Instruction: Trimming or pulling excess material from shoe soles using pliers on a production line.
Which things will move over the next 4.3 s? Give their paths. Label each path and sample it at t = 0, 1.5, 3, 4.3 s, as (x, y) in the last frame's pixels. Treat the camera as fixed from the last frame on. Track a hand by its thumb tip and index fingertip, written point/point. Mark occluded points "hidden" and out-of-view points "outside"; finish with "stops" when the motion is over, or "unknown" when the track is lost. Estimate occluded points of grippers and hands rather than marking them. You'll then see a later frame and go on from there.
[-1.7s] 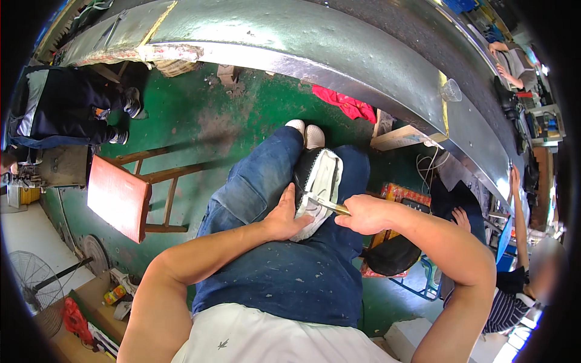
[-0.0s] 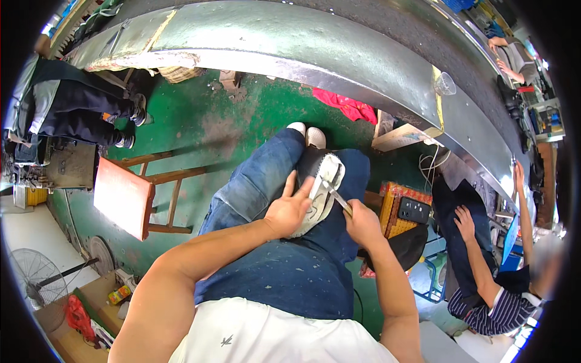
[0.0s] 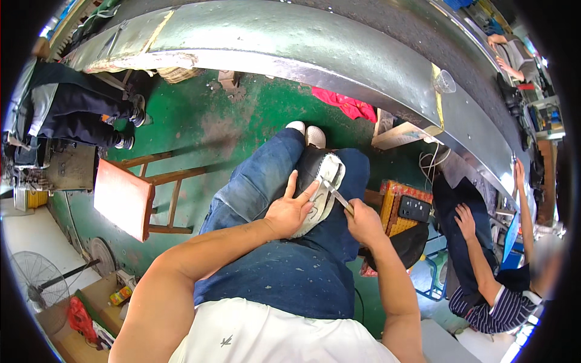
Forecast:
metal pliers with yellow handles: (339, 198) (321, 211) (356, 206) (337, 210)
black ankle boot with white insole: (319, 189) (313, 190) (299, 157) (312, 190)
left hand: (308, 201)/(309, 177) (299, 224)/(292, 177) (294, 179)/(298, 147) (306, 160)/(317, 178)
right hand: (345, 210)/(349, 203) (325, 224)/(331, 231) (356, 214)/(345, 217) (341, 233)/(343, 224)

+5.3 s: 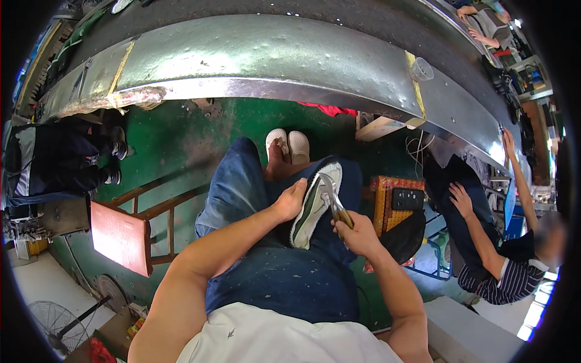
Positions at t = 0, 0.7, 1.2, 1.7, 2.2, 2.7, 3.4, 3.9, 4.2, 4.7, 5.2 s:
metal pliers with yellow handles: (336, 205) (331, 222) (333, 220) (333, 216) (323, 210) (314, 220) (332, 215) (347, 202) (326, 188) (322, 196) (322, 231)
black ankle boot with white insole: (315, 202) (317, 197) (318, 198) (320, 198) (307, 200) (304, 195) (312, 196) (308, 194) stops
left hand: (301, 180)/(306, 185) (312, 223)/(297, 192) (302, 217)/(300, 211) (305, 220)/(306, 215) (287, 193)/(292, 188) (294, 197)/(289, 181) (311, 196)/(299, 178) (309, 196)/(296, 179) (309, 193)/(294, 179) (309, 197)/(293, 182) (310, 198)/(297, 183)
right hand: (336, 224)/(332, 223) (349, 244)/(349, 220) (350, 244)/(351, 218) (349, 233)/(354, 221) (328, 222)/(343, 222) (310, 234)/(320, 237) (339, 232)/(331, 231) (356, 218)/(350, 216) (336, 192)/(331, 197) (329, 211)/(332, 223) (334, 242)/(339, 235)

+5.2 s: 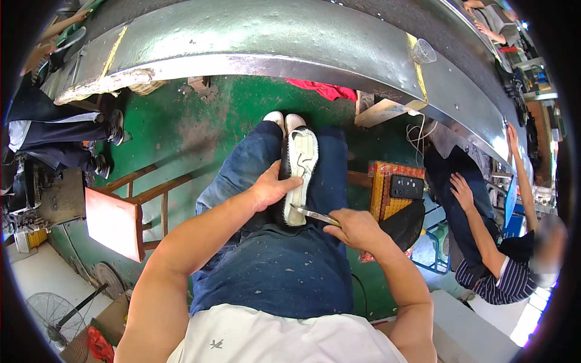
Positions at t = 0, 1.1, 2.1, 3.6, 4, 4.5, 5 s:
metal pliers with yellow handles: (316, 216) (346, 187) (310, 177) (317, 198) (335, 196) (343, 154) (327, 161)
black ankle boot with white insole: (299, 177) (311, 178) (298, 176) (307, 182) (308, 182) (304, 180) (304, 179)
left hand: (303, 181)/(291, 165) (311, 186)/(309, 148) (280, 140)/(291, 152) (305, 169)/(317, 151) (308, 168)/(323, 156) (308, 166)/(319, 160) (309, 168)/(318, 163)
right hand: (328, 228)/(334, 221) (350, 213)/(353, 190) (308, 197)/(317, 190) (309, 206)/(304, 209) (336, 212)/(324, 215) (343, 169)/(337, 175) (330, 175)/(331, 181)

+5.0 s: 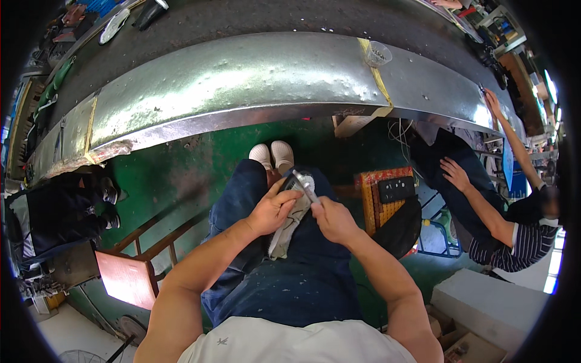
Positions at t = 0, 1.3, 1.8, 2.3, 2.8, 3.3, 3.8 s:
metal pliers with yellow handles: (309, 191) (321, 208) (314, 206) (310, 223) (309, 218) (307, 218) (314, 222)
left hand: (293, 202)/(300, 194) (276, 209)/(287, 179) (288, 216)/(289, 186) (287, 225)/(287, 184) stops
right hand: (313, 204)/(317, 208) (325, 223)/(325, 229) (317, 223)/(319, 225) (322, 237)/(321, 218) (328, 228)/(325, 208) (319, 227)/(322, 217) (320, 227)/(325, 220)

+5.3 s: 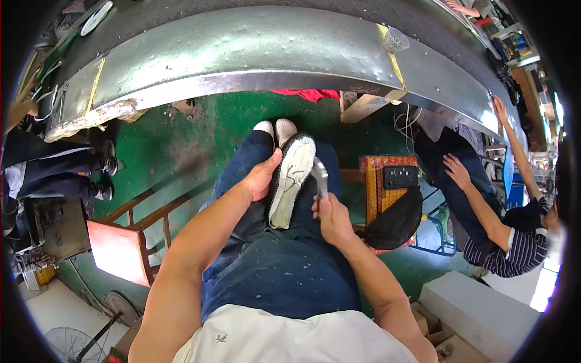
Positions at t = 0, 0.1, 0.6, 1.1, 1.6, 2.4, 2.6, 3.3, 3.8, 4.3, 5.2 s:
metal pliers with yellow handles: (322, 186) (309, 183) (299, 204) (315, 221) (322, 222) (328, 203) (341, 204) (365, 128) (345, 47) (344, 56) (344, 56)
black ankle boot with white insole: (290, 181) (290, 180) (289, 179) (292, 182) (302, 182) (290, 175) (292, 181) (289, 160) (268, 111) (263, 162) (277, 183)
left hand: (279, 149)/(297, 158) (280, 146)/(298, 157) (282, 145)/(297, 158) (303, 148)/(299, 152) (306, 178)/(295, 161) (290, 160)/(288, 155) (290, 171)/(287, 154) (283, 140)/(280, 127) (245, 104)/(275, 109) (246, 141)/(275, 142) (259, 162)/(287, 167)
right hand: (322, 198)/(316, 204) (313, 199)/(314, 208) (303, 215)/(317, 215) (325, 236)/(328, 225) (326, 230)/(334, 226) (331, 210)/(324, 221) (342, 209)/(332, 218) (366, 144)/(362, 148) (344, 64)/(357, 47) (263, 152)/(256, 133) (301, 140)/(277, 151)

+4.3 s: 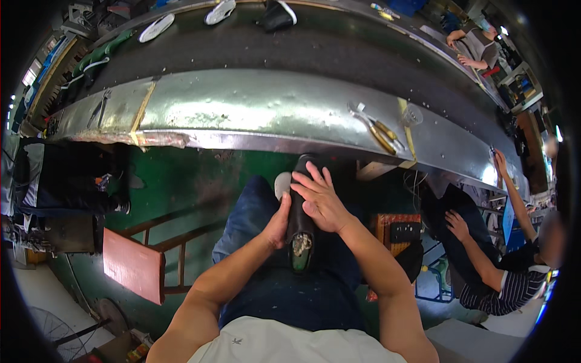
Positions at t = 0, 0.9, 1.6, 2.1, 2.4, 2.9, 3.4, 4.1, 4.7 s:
black ankle boot with white insole: (303, 214) (307, 231) (305, 191) (377, 47) (369, 48) (373, 41) stops
black ankle boot with white insole: (277, 16) (277, 16) (277, 16) (277, 16) (277, 16) (277, 16) (291, 11) (306, 5) (297, 4)
black ankle boot with white insole: (220, 11) (220, 11) (220, 11) (220, 11) (220, 11) (220, 11) (220, 11) (220, 11) (233, 15)
left hand: (284, 192)/(305, 195) (290, 211)/(312, 217) (284, 196)/(287, 176) (271, 83)/(253, 72) (269, 84)/(249, 72) (271, 87)/(251, 75) (267, 91)/(248, 79) (242, 28)/(221, 20) (227, 23)/(223, 32)
right hand: (301, 205)/(294, 187) (327, 196)/(305, 203) (305, 275)/(328, 201) (373, 47)/(380, 47) (360, 70)/(373, 82) (315, 34)/(322, 31) (303, 31)/(309, 33) (294, 26)/(307, 36) (301, 24)/(305, 34)

